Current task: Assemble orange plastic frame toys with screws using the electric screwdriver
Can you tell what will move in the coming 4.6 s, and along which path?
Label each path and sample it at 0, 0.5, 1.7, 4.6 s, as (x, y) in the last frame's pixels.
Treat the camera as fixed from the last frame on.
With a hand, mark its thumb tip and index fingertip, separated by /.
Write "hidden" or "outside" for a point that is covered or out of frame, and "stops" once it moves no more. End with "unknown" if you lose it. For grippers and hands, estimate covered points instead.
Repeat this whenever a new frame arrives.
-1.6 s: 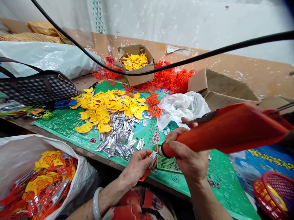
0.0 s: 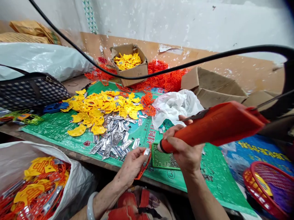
orange electric screwdriver: (214, 127) (199, 128) (211, 125) (197, 111)
left hand: (151, 156)/(151, 155) (150, 154)/(148, 155) (151, 155)/(148, 157) (141, 161)/(144, 152)
right hand: (168, 137)/(173, 132) (172, 134)/(177, 135) (177, 133)/(184, 126) (172, 127)/(198, 114)

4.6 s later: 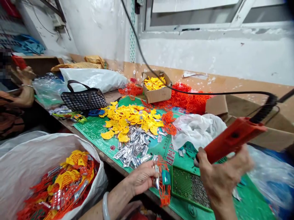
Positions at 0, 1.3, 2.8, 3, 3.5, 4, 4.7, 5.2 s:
orange electric screwdriver: (230, 139) (264, 128) stops
orange toy frame with silver trim: (164, 180) (162, 176) (166, 165) (166, 166) (165, 165) (166, 165) (165, 200) (162, 196)
yellow plastic hood piece: hidden (160, 160) (183, 177) (182, 177) (181, 176) (181, 177) (170, 173) (168, 172)
left hand: (163, 177)/(165, 168) (162, 164)/(165, 156) (175, 185)/(188, 171) (175, 187)/(187, 171) (173, 186)/(186, 172) (173, 187)/(186, 173) (172, 186)/(174, 189) (171, 185)/(169, 186)
right hand: (198, 150)/(230, 143) (163, 152)/(158, 153) (179, 199)/(189, 162) (178, 198)/(186, 162) (174, 196)/(182, 162) (173, 197)/(181, 163) (168, 167)/(168, 172) (170, 166)/(167, 174)

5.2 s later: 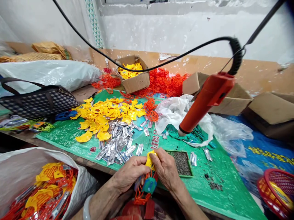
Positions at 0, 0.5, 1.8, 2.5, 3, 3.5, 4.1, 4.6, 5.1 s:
orange electric screwdriver: (206, 101) (206, 101) (193, 131) (191, 132) (206, 131) (216, 145) (213, 145) (205, 144) (201, 138)
orange toy frame with silver trim: (147, 184) (148, 189) (148, 196) (150, 197) (151, 197) stops
yellow plastic hood piece: (151, 159) (152, 164) (151, 169) (152, 169) stops
left hand: (153, 171)/(153, 173) (155, 167)/(156, 174) (155, 172)/(156, 175) (155, 172)/(156, 175) (157, 172)/(157, 176) (156, 173)/(158, 175) (157, 172)/(158, 176) (158, 174)/(159, 178) (157, 176)/(157, 180)
right hand: (152, 154)/(152, 161) (191, 151)/(196, 140) (171, 135)/(175, 136) (169, 136)/(174, 136) (178, 137)/(182, 134) (176, 151)/(172, 138) (171, 155)/(170, 145) (166, 155)/(167, 139) unknown

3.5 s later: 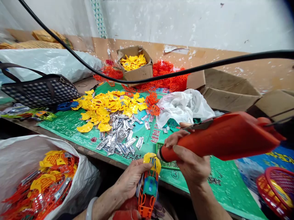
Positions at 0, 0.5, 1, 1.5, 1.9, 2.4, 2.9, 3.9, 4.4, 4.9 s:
orange electric screwdriver: (221, 138) (217, 138) (208, 137) (204, 131) (201, 128) (195, 127) (193, 127) (220, 142) (217, 144) (212, 150)
yellow plastic hood piece: (152, 162) (152, 161) (152, 162) (151, 162) (152, 161) (151, 161) (150, 160) (147, 159) stops
left hand: (155, 165)/(157, 167) (156, 164)/(157, 167) (157, 165)/(158, 170) (156, 167)/(156, 172) (155, 165)/(155, 169) (156, 165)/(155, 170) (155, 163)/(155, 168) (150, 161)/(150, 163) stops
right hand: (176, 143)/(173, 131) (171, 147)/(171, 137) (166, 146)/(169, 131) unknown

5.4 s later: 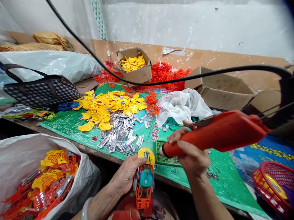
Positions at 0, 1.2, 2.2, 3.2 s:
orange electric screwdriver: (215, 134) (192, 125) (198, 123) (203, 133)
orange toy frame with silver trim: (145, 182) (145, 190) (143, 178) (144, 181)
yellow plastic hood piece: (147, 156) (150, 164) (149, 155) (148, 158)
left hand: (149, 160)/(150, 163) (148, 165)/(153, 168) (147, 155)/(147, 158) (145, 156)/(146, 160)
right hand: (177, 140)/(183, 123) (172, 127)/(176, 127) (174, 127)/(180, 124) (169, 144)/(176, 126)

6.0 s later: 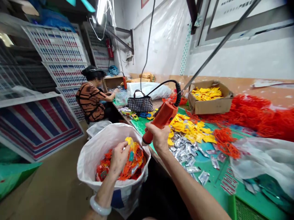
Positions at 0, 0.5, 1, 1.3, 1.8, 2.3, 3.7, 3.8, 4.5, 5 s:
orange electric screwdriver: (160, 120) (274, 150) outside outside hidden outside stops
bare orange toy frame: hidden hidden (229, 145) (232, 147) (231, 149) (223, 154) (215, 169) (219, 172) (236, 204) (235, 201)
teal plastic canopy piece: hidden hidden hidden hidden hidden (267, 180) (224, 179) (229, 186) (248, 205) (253, 217)
left hand: (131, 146)/(133, 145) (170, 157)/(172, 155) (218, 151)/(217, 145) (233, 155)/(234, 148) (228, 152)/(227, 146) (223, 152)/(224, 146) (227, 167)/(217, 162) (230, 172)/(221, 167) (236, 183)/(237, 189) (239, 189)/(242, 193)
right hand: (147, 123)/(151, 125) (236, 149)/(244, 151) outside outside outside (274, 192)/(261, 189) (234, 182)/(227, 173) (237, 185)/(228, 174) (241, 203)/(230, 183) (239, 215)/(237, 201)

